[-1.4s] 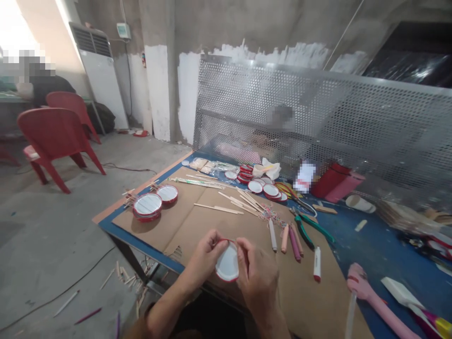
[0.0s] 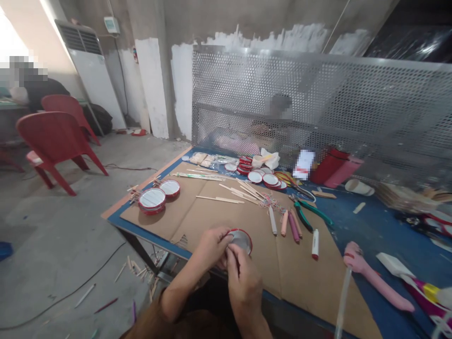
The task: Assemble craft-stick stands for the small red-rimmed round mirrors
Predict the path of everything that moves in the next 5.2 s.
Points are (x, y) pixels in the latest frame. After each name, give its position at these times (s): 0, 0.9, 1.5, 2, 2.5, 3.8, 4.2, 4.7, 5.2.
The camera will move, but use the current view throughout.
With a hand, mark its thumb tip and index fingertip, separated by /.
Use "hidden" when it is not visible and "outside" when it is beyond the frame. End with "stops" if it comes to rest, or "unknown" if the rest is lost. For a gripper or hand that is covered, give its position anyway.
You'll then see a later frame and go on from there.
small red-rimmed round mirror: (239, 243) (232, 238) (233, 242) (231, 239) (232, 236) (225, 222) (226, 227) stops
left hand: (231, 237)/(233, 244) (229, 229)/(225, 235) (227, 231)/(225, 237) (229, 228)/(225, 236) (230, 227)/(229, 229) (222, 214)/(226, 213) (223, 216)/(225, 218) (223, 217)/(223, 218) (225, 219)/(227, 216)
right hand: (231, 249)/(224, 246) (226, 267)/(223, 253) (220, 276)/(220, 260) (219, 284)/(220, 260) (239, 292)/(232, 289) (264, 204)/(262, 201) (272, 204)/(268, 206) (263, 206)/(259, 209) (234, 208)/(236, 212)

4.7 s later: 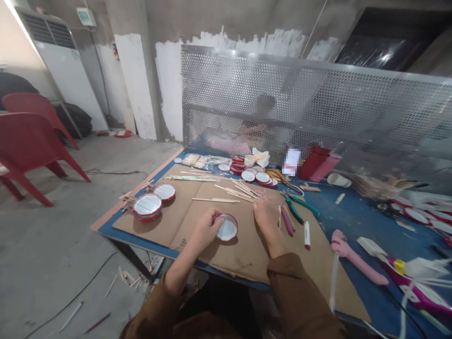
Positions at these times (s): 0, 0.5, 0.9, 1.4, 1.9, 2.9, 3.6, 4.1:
small red-rimmed round mirror: (226, 227) (227, 230) (226, 231) (224, 231) (226, 233) (232, 240) (230, 237) (231, 236)
left hand: (222, 218)/(222, 219) (224, 220)/(225, 217) (225, 219)/(226, 214) (226, 218)/(224, 217) (228, 220)/(226, 220) (225, 228)/(228, 228) (221, 225)/(224, 224) (222, 227)/(226, 222)
right hand: (258, 204)/(255, 207) (233, 208)/(234, 212) (226, 213)/(231, 216) (224, 214)/(228, 216) (227, 210)/(233, 214) (234, 256)/(233, 267) (232, 260)/(226, 258) (253, 234)/(249, 236)

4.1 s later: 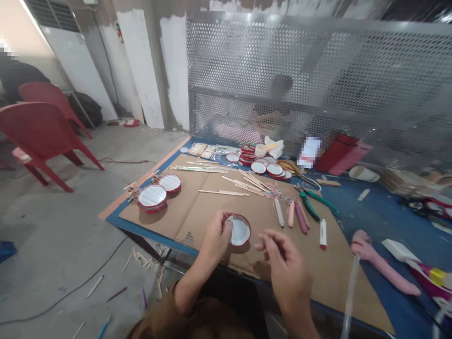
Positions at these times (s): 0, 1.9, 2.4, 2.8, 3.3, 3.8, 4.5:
small red-rimmed round mirror: (239, 231) (234, 233) (233, 236) stops
left hand: (229, 221)/(234, 217) (238, 219)/(237, 210) (236, 221)/(237, 221) (236, 225)/(238, 228) (232, 221)/(232, 224) (231, 222)/(231, 224) (229, 219)/(231, 223)
right hand: (263, 232)/(259, 232) (238, 216)/(241, 220) (233, 218)/(236, 222) unknown

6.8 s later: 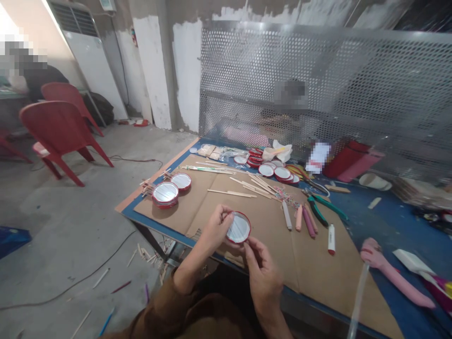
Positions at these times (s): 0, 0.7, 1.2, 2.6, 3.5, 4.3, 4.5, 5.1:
small red-rimmed round mirror: (238, 229) (235, 226) (231, 224) (232, 229) (232, 239) (232, 238) (231, 238) (233, 242)
left hand: (234, 214)/(232, 214) (229, 212)/(227, 213) (223, 211)/(224, 212) (232, 217)/(230, 213) (235, 225)/(236, 226) (236, 225)/(236, 225) (236, 224)/(235, 225) (241, 220)/(238, 223)
right hand: (246, 244)/(243, 239) (245, 244)/(239, 238) (235, 239)/(236, 238) (266, 210)/(262, 216) (284, 191)/(280, 193) (277, 191)/(271, 194) (268, 190)/(266, 192) (238, 216)/(237, 217)

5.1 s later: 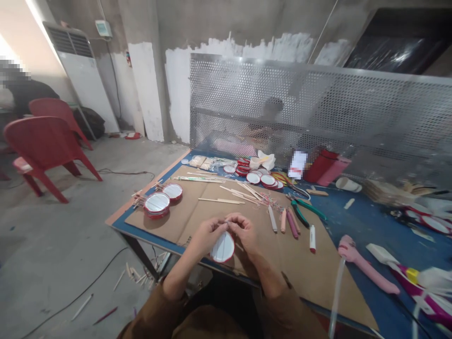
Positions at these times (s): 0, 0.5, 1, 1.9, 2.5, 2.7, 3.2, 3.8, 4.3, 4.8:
small red-rimmed round mirror: (222, 247) (223, 245) (224, 248) (228, 260) (226, 251) stops
left hand: (229, 224)/(227, 228) (229, 223)/(226, 230) (229, 227)/(228, 236) (233, 235)/(231, 245) (232, 232)/(230, 234) (232, 237)/(232, 232) (229, 238)/(232, 237) (224, 235)/(227, 237) stops
right hand: (227, 221)/(227, 223) (227, 220)/(227, 223) (230, 220)/(232, 223) (231, 237)/(224, 239) (235, 232)/(230, 234) (231, 238)/(227, 236) (225, 241)/(222, 240) (224, 245)/(224, 253) (235, 248)/(235, 258) (236, 261)/(237, 269)

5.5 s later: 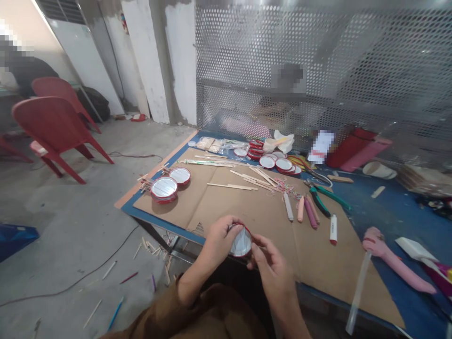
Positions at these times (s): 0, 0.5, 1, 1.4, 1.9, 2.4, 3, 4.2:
small red-rimmed round mirror: (240, 241) (249, 228) (254, 230) (255, 231) (253, 231) (253, 229) (229, 198) (215, 197)
left hand: (240, 225)/(244, 228) (243, 232)/(241, 216) (244, 241)/(250, 215) (241, 239)/(249, 215) (240, 238)/(249, 215) (239, 237)/(249, 215) (222, 207)/(221, 211) (249, 210)/(244, 221)

